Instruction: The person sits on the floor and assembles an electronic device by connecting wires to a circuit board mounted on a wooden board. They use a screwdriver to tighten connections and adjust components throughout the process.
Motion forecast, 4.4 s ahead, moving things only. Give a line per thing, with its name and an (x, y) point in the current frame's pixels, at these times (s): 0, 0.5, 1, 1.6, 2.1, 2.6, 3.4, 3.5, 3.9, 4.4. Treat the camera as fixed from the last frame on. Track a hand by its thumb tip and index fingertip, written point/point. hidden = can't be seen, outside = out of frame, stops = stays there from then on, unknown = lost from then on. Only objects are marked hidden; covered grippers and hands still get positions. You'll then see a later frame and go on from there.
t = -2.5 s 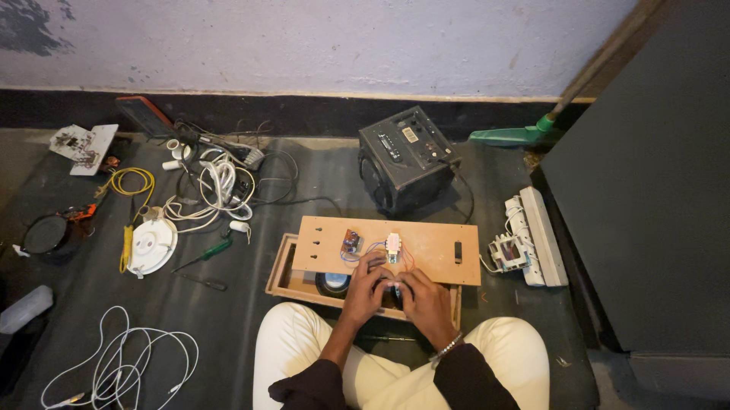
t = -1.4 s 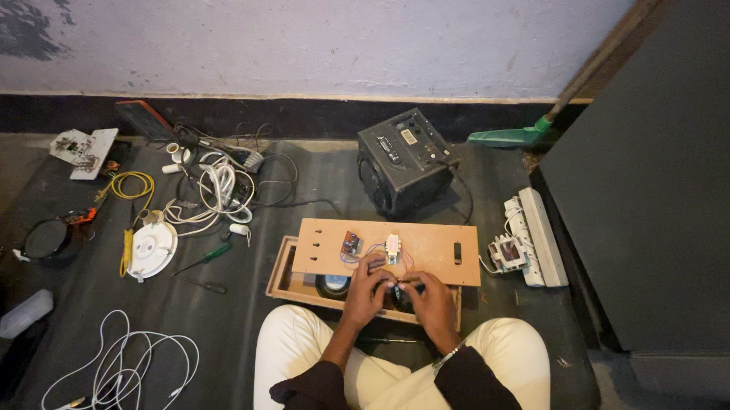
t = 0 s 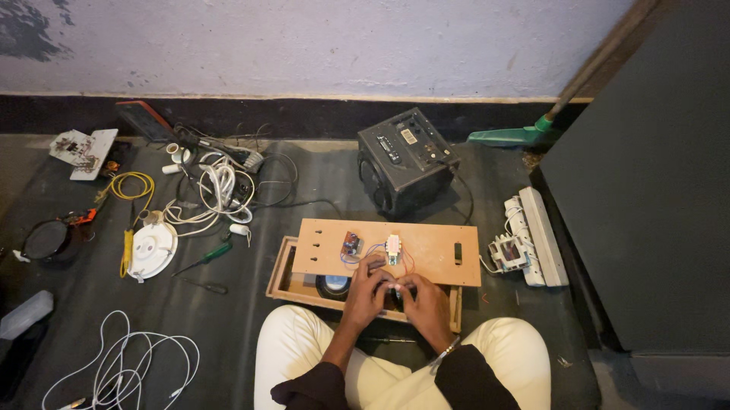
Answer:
left hand: (388, 283)/(390, 280) (394, 286)/(391, 281) (395, 287)/(391, 280) (400, 295)/(390, 274) (357, 278)/(350, 272) (354, 264)/(335, 251) (361, 267)/(344, 252) (362, 268)/(345, 251) (367, 268)/(351, 252) (364, 271)/(340, 255)
right hand: (397, 286)/(400, 282) (399, 289)/(400, 289) (399, 288)/(398, 288) (414, 279)/(418, 267) (416, 281)/(418, 271) (417, 283)/(419, 272) (420, 280)/(417, 265) (416, 287)/(414, 265) (427, 287)/(414, 268) (423, 294)/(416, 272)

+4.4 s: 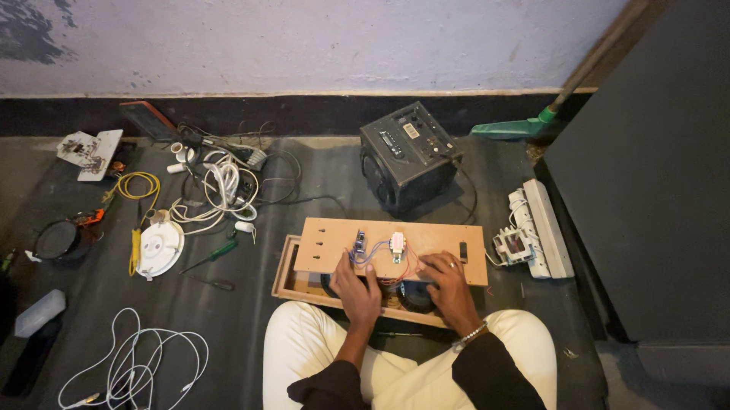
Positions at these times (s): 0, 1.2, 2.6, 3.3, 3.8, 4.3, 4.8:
green-handled screwdriver: hidden hidden (431, 264) (407, 250) (395, 252) stops
left hand: (369, 267)/(345, 251) (354, 264)/(349, 250) (366, 247)/(357, 243) (356, 256)/(353, 241) stops
right hand: (429, 289)/(421, 267) (389, 347)/(383, 341) (432, 270)/(440, 258) (406, 254)/(410, 243) (396, 256)/(399, 248) (398, 256)/(400, 249) (397, 254)/(406, 238)

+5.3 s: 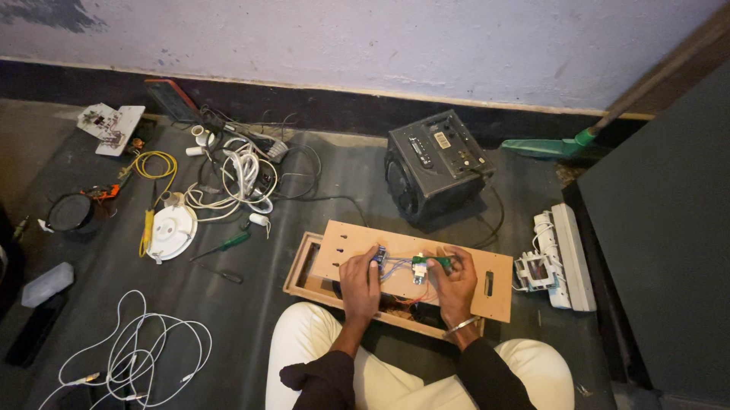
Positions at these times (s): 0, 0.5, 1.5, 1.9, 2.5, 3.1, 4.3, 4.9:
green-handled screwdriver: (420, 261) (420, 259) (421, 260) (420, 260) (422, 263) (421, 263) (419, 262) (405, 264)
left hand: (373, 263)/(375, 247) (374, 263)/(376, 248) (373, 264)/(376, 249) (374, 263)/(376, 249) (376, 264)/(378, 249) (375, 263)/(377, 249) (388, 269)/(377, 249) (386, 269)/(376, 250)
right hand: (432, 262)/(445, 247) (434, 265)/(446, 246) (431, 263)/(440, 251) (431, 265)/(438, 248) (432, 265)/(439, 260) (435, 266)/(438, 261) (421, 267)/(426, 258) (404, 269)/(400, 261)

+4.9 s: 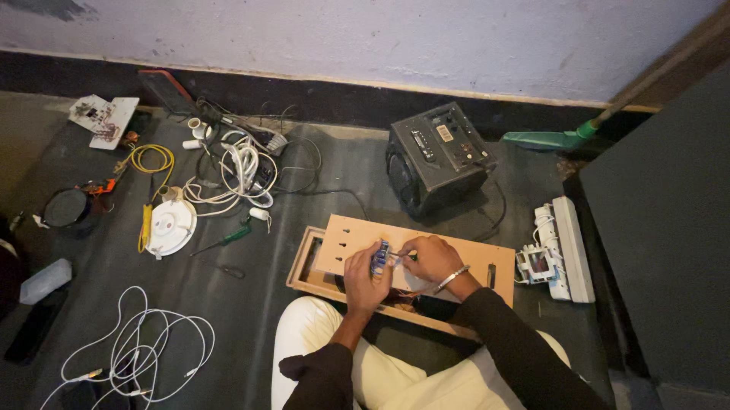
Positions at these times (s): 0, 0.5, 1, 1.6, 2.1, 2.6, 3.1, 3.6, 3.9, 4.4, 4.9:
green-handled screwdriver: (407, 256) (406, 257) (405, 257) (406, 256) (403, 256) (400, 258) (402, 257) (458, 251) (448, 254) (447, 257) (449, 260)
left hand: (389, 262)/(378, 242) (389, 263)/(379, 244) (388, 263)/(378, 242) (389, 265)/(379, 244) (389, 263)/(379, 243) (387, 263)/(379, 241) (389, 265)/(377, 242) (391, 267)/(382, 253) (394, 270)/(388, 255) (395, 269)/(384, 254) (390, 268)/(379, 258)
right hand: (406, 261)/(402, 253) (411, 266)/(404, 255) (412, 264)/(407, 256) (406, 258)/(402, 253) (408, 261)/(405, 255) (412, 265)/(408, 256) (412, 269)/(402, 256) (456, 257)/(449, 246) (449, 259)/(448, 252) stops

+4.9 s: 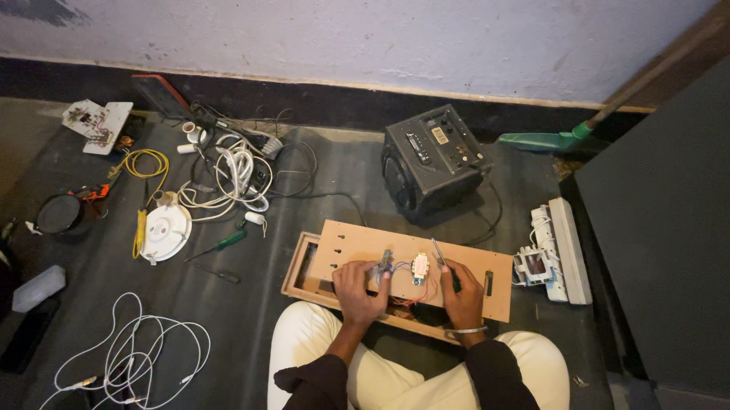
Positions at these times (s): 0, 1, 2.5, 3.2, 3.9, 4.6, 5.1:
left hand: (386, 274)/(375, 264) (397, 282)/(391, 270) (392, 278)/(381, 261) (391, 282)/(385, 264) (392, 283)/(387, 266) (397, 279)/(379, 262) (403, 278)/(373, 263)

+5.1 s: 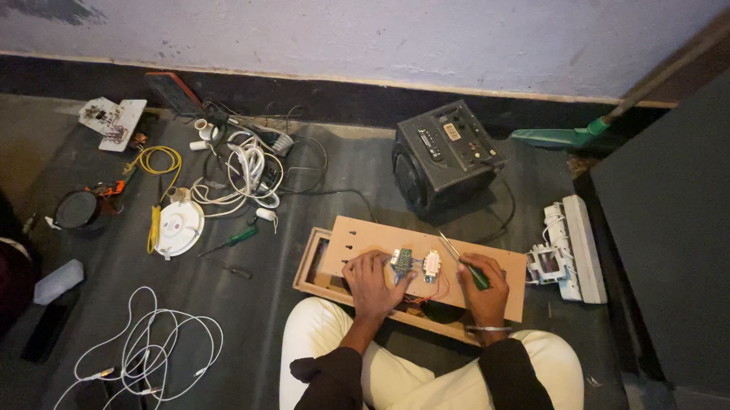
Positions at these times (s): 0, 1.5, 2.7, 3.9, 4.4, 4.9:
wooden panel with transformer: (423, 268) (415, 248) (417, 276) (419, 241) stops
small circuit board: (404, 261) (425, 341) stops
green-handled screwdriver: (467, 264) (488, 260) (511, 241) (456, 270) (434, 292) (435, 291)
left hand: (415, 274)/(385, 259) (328, 235)/(329, 236) (348, 282)/(338, 268) (373, 279)/(365, 273) (381, 285)/(372, 280) (380, 284)/(373, 278)
right hand: (460, 268)/(466, 259) (489, 264)/(501, 255) (521, 250)/(536, 238) (458, 280)/(461, 264) (434, 299)/(431, 278) (434, 295)/(432, 277)

